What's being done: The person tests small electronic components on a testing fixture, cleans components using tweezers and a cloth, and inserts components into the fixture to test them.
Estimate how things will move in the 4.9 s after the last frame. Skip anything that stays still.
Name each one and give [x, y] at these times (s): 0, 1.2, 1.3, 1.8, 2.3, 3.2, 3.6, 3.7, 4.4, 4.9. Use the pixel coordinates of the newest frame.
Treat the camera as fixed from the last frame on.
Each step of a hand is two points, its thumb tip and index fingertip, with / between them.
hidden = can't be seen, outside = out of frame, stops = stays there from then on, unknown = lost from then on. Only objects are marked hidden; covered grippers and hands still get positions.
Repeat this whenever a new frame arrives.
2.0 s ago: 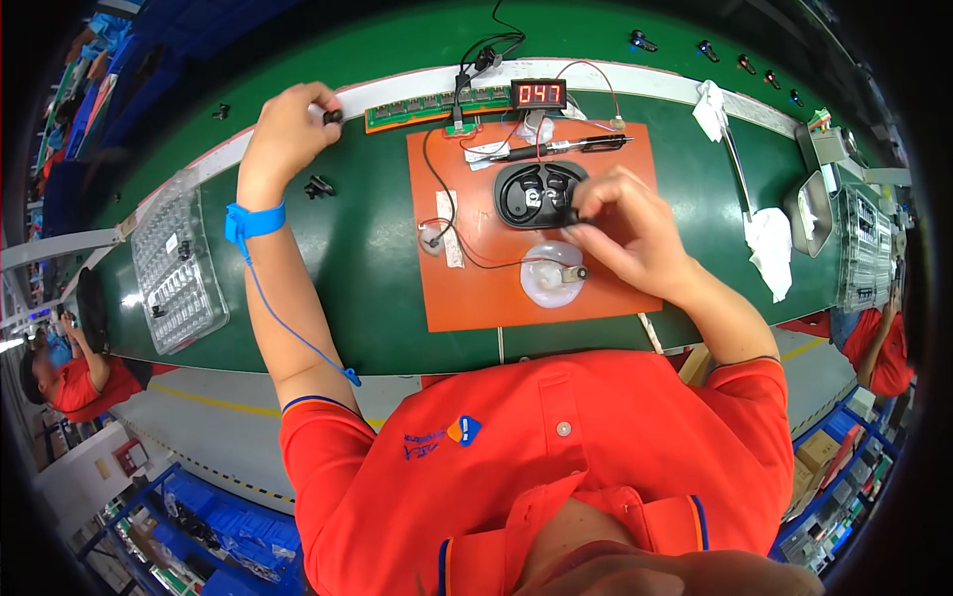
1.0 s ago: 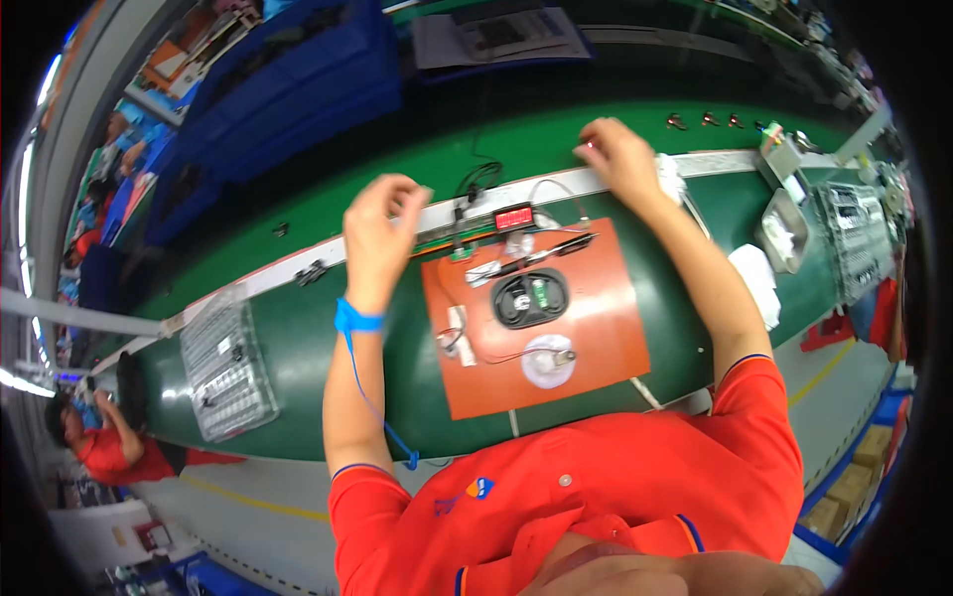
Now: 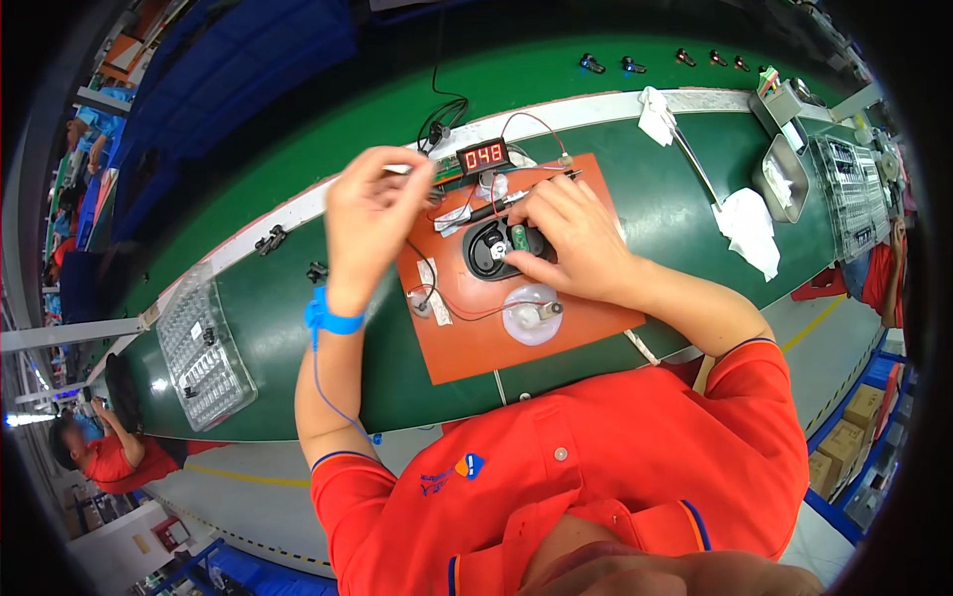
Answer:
long metal tweezers: [695, 164] [695, 164] [695, 164] [695, 164] [695, 164] [686, 148] [682, 133] [679, 129] [538, 49] [549, 46]
small white cleaning cloth: [657, 116] [657, 116] [657, 116] [657, 116] [657, 116] [657, 116] [651, 112] [653, 111] [525, 43] [538, 38]
dark green earbud: [518, 237] [638, 48] [647, 34] stops
dark green earbud: [223, 209] [223, 209] [223, 209] [537, 278] [549, 303] [584, 27] stops
dark green earbud: [316, 273] [314, 270] [312, 270] [493, 231] [522, 245] [515, 239] stops
left hand: [422, 169]/[418, 163] [312, 272]/[308, 249] [311, 275]/[308, 251] [465, 232]/[477, 207] [502, 254]/[524, 232] [270, 241]/[261, 222] [281, 245]/[275, 226] stops
right hand: [519, 258]/[522, 223] [558, 102]/[563, 77] [541, 192]/[540, 155] [552, 288]/[547, 262] [570, 312]/[565, 305] [689, 160]/[702, 155] [695, 152]/[704, 152] [690, 147]/[694, 144] [552, 76]/[533, 62] [567, 70]/[549, 57]

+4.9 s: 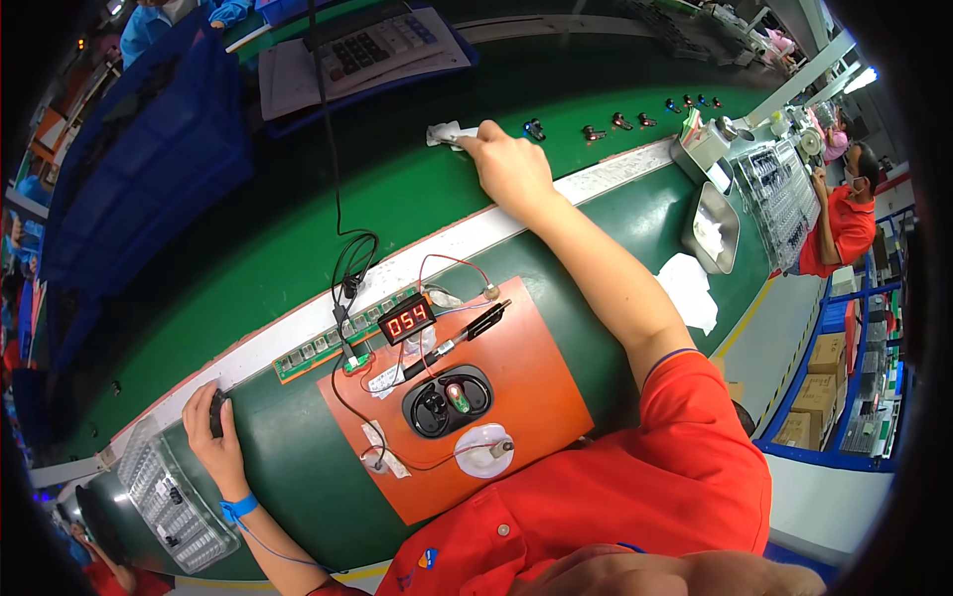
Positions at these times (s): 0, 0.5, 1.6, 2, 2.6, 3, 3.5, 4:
long metal tweezers: [459, 145] [491, 133] [482, 209] [488, 207] [480, 166] [481, 185] [488, 184] [458, 216]
small white cleaning cloth: [445, 134] [478, 121] [459, 187] [469, 182] [460, 155] [466, 166] [468, 165] [436, 201]
right hand: [478, 165]/[458, 152] [496, 154]/[478, 141] [528, 189]/[498, 188] [536, 186]/[506, 183] [510, 177]/[482, 168] [515, 185]/[489, 176] [524, 179]/[500, 168] [496, 201]/[467, 194]

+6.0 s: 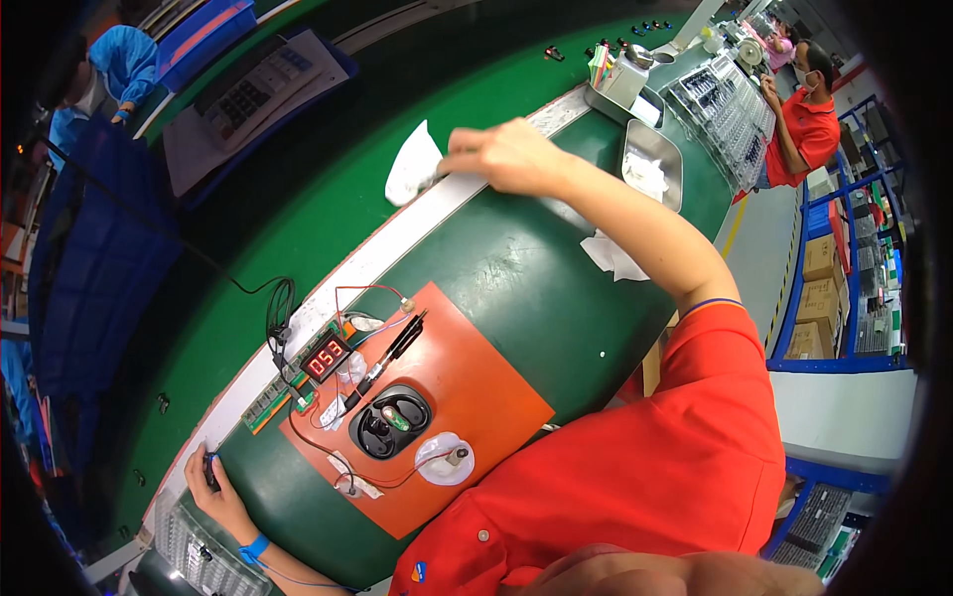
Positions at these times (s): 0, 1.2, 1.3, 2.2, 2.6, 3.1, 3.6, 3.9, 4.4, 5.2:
long metal tweezers: [436, 179] [449, 141] [428, 194] [501, 216] [527, 234] stops
small white cleaning cloth: [414, 165] [421, 132] [395, 194] [478, 207] [473, 225] stops
dark green earbud: [395, 417] [395, 417] [395, 417] [395, 417] [395, 431] [440, 456] [452, 478] [445, 414] [427, 214] [427, 214]
dark green earbud: [209, 459] [211, 456] [210, 458] [228, 440] [253, 446] [253, 432] [315, 425] [398, 402] [398, 403] [401, 410]
dark green earbud: [162, 402] [162, 402] [162, 402] [162, 402] [162, 402] [162, 402] [162, 402] [162, 402] [218, 318] [239, 396]
left hand: [212, 461]/[202, 447] [212, 461]/[200, 447] [211, 459]/[200, 446] [230, 447]/[219, 433] [259, 440]/[249, 434] [253, 444]/[240, 429] [311, 438]/[307, 416] [378, 396]/[379, 376] [219, 316]/[209, 309] [233, 404]/[231, 380]
right hand: [481, 155]/[449, 155] [477, 156]/[452, 144] [468, 188]/[437, 180] [512, 222]/[495, 195] [423, 408]/[392, 387] [466, 425]/[449, 414] [483, 430]/[471, 436] [435, 354]/[424, 341] [384, 290]/[370, 259] [417, 413]/[394, 390]

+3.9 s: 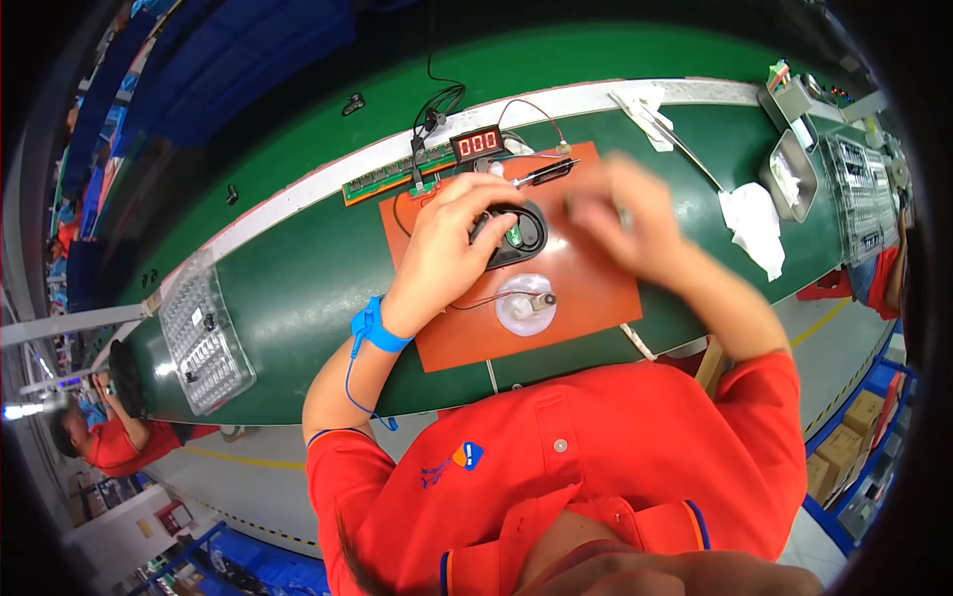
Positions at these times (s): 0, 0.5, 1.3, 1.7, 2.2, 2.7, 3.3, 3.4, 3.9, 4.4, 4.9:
dark green earbud: [591, 223] [659, 55] stops
dark green earbud: [512, 234] [512, 235] [519, 234] [552, 278] [551, 303] [598, 51] [688, 60] stops
dark green earbud: [353, 104] [372, 96] [355, 166] [430, 193] [526, 235] [528, 225] [520, 222] [537, 231] [555, 301] [588, 52] [551, 78]
dark green earbud: [231, 194] [231, 194] [231, 194] [231, 194] [231, 194] [268, 165] [300, 143] [347, 145] [523, 228] stops
left hand: [507, 208]/[517, 192] [367, 101]/[359, 94] [345, 168]/[355, 149] [324, 212]/[324, 214] [520, 209]/[505, 207] [323, 159]/[314, 148] [307, 151]/[300, 134] [344, 158]/[337, 139] [499, 218]/[524, 204] [345, 177]/[340, 154] [330, 219]/[302, 192]
right hand: [576, 200]/[575, 182] [556, 129]/[556, 99] [526, 252]/[522, 214] [565, 288]/[556, 262] [575, 302]/[562, 297] [586, 52]/[587, 36] [526, 240]/[520, 205] [537, 259]/[531, 227] [572, 301]/[565, 294] [585, 60]/[588, 45] [536, 247]/[530, 203]

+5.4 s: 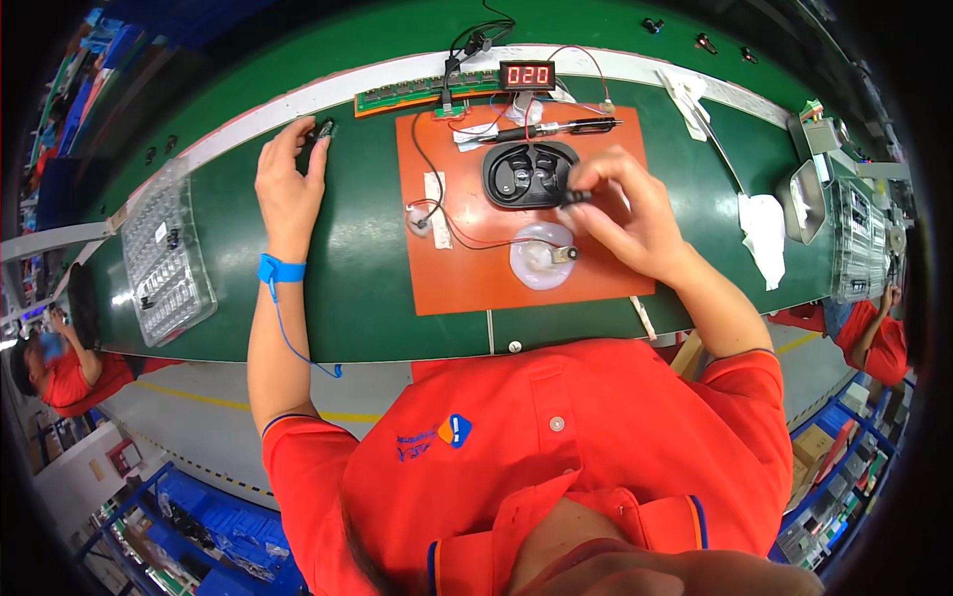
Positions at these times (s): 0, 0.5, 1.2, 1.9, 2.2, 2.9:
dark green earbud: [578, 195] [571, 257] [648, 23] [671, 28] stops
dark green earbud: [323, 131] [454, 152] [544, 175] [548, 178] [564, 181] [577, 256]
dark green earbud: [170, 143] [170, 143] [170, 143] [250, 81] [277, 65] hidden
left hand: [322, 143]/[308, 122] [436, 142]/[447, 128] [310, 79]/[306, 57] [211, 116]/[210, 102] [284, 76]/[272, 66] [579, 152]/[560, 139]
right hand: [576, 218]/[583, 189] [588, 259]/[587, 247] [626, 29]/[636, 15] [550, 193]/[557, 159] [569, 196]/[569, 171] [591, 259]/[589, 247]

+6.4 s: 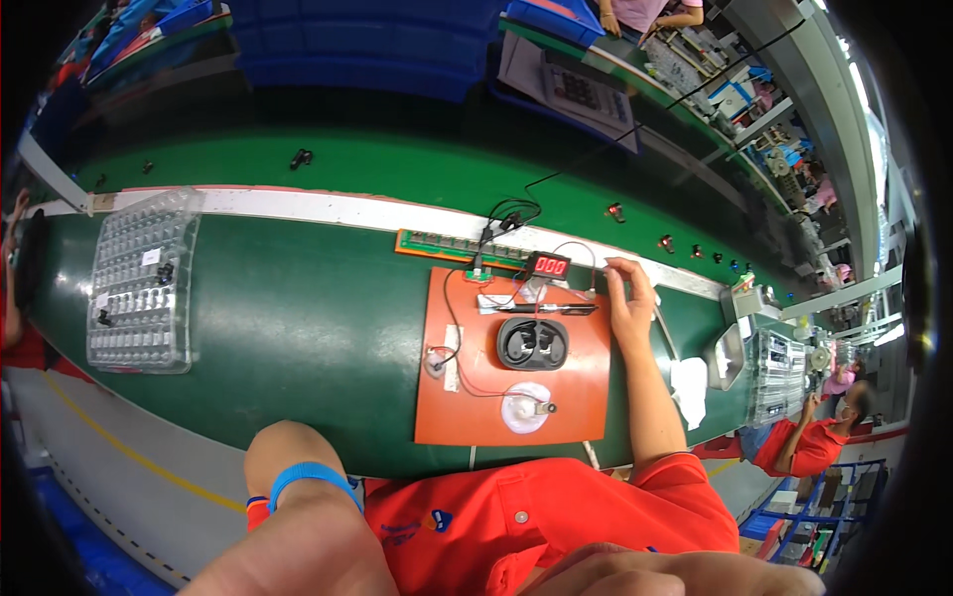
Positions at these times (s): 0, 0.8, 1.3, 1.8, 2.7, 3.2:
dark green earbud: [301, 158] [477, 269] [537, 310] [540, 341] stops
right hand: [610, 272]/[610, 262] [599, 273]/[594, 266] stops

